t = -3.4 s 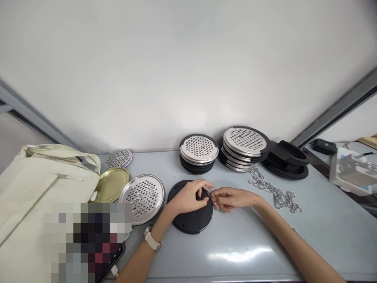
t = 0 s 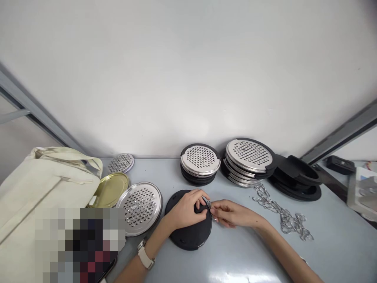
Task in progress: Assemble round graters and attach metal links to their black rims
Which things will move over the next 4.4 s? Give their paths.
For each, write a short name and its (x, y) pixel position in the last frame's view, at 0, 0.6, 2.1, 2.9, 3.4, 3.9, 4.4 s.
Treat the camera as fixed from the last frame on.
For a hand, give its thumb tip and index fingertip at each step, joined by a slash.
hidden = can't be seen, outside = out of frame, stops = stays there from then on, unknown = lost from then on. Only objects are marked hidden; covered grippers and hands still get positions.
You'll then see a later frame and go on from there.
metal wire link: (211, 208) (212, 212) (213, 212) (213, 214) (214, 214) (216, 215) (219, 213)
right hand: (211, 210)/(218, 220) (212, 213)/(219, 223) (212, 213)/(218, 223) (213, 215)/(218, 223) (216, 217)/(218, 223) (216, 218)/(222, 222) (217, 215)/(225, 219)

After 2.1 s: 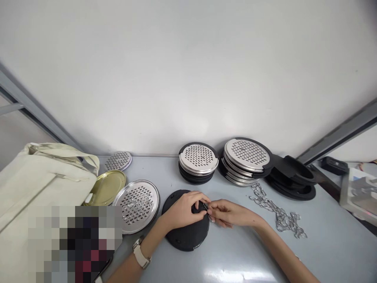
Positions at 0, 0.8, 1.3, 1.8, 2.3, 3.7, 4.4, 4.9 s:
right hand: (209, 211)/(214, 221) (209, 213)/(214, 221) (212, 215)/(215, 221) (213, 217)/(219, 221) (213, 213)/(222, 218) (206, 210)/(217, 217) (207, 208)/(219, 214) (207, 209)/(219, 215)

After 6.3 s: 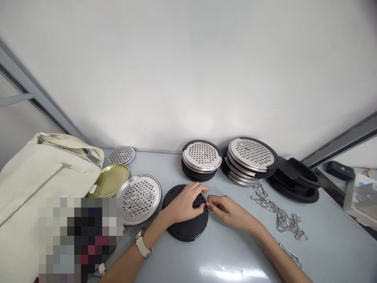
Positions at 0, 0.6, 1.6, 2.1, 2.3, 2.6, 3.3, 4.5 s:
left hand: (203, 204)/(211, 193) (202, 204)/(212, 196) (201, 203)/(211, 194) (201, 202)/(210, 192) (202, 203)/(210, 196) (201, 203)/(211, 195) (202, 205)/(211, 194) (201, 194)/(211, 194)
right hand: (208, 203)/(219, 212) (209, 205)/(218, 211) (213, 193)/(220, 204) (206, 200)/(212, 209) (207, 201)/(215, 211) (207, 203)/(216, 210) (207, 205)/(218, 213) (209, 203)/(215, 213)

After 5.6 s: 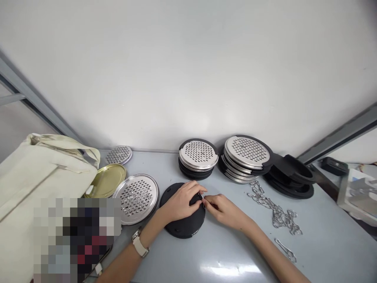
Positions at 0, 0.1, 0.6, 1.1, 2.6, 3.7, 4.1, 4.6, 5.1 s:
right hand: (205, 202)/(215, 212) (205, 202)/(215, 211) (204, 202)/(212, 214) (205, 203)/(214, 213) (204, 202)/(206, 209) (206, 197)/(207, 202) (206, 202)/(210, 210) (206, 202)/(211, 211) (208, 203)/(214, 214)

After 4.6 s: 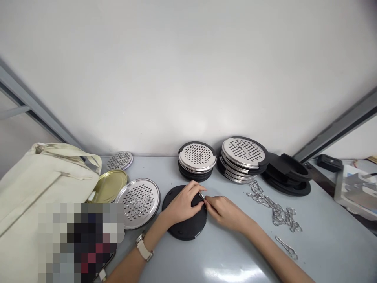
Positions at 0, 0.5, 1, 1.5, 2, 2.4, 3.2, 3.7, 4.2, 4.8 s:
right hand: (207, 203)/(211, 212) (208, 204)/(215, 215) (208, 203)/(214, 214) (208, 203)/(214, 214) (207, 204)/(215, 215) (206, 205)/(216, 215) (208, 206)/(216, 213) (209, 209)/(218, 216) (206, 208)/(216, 216) (206, 205)/(215, 215)

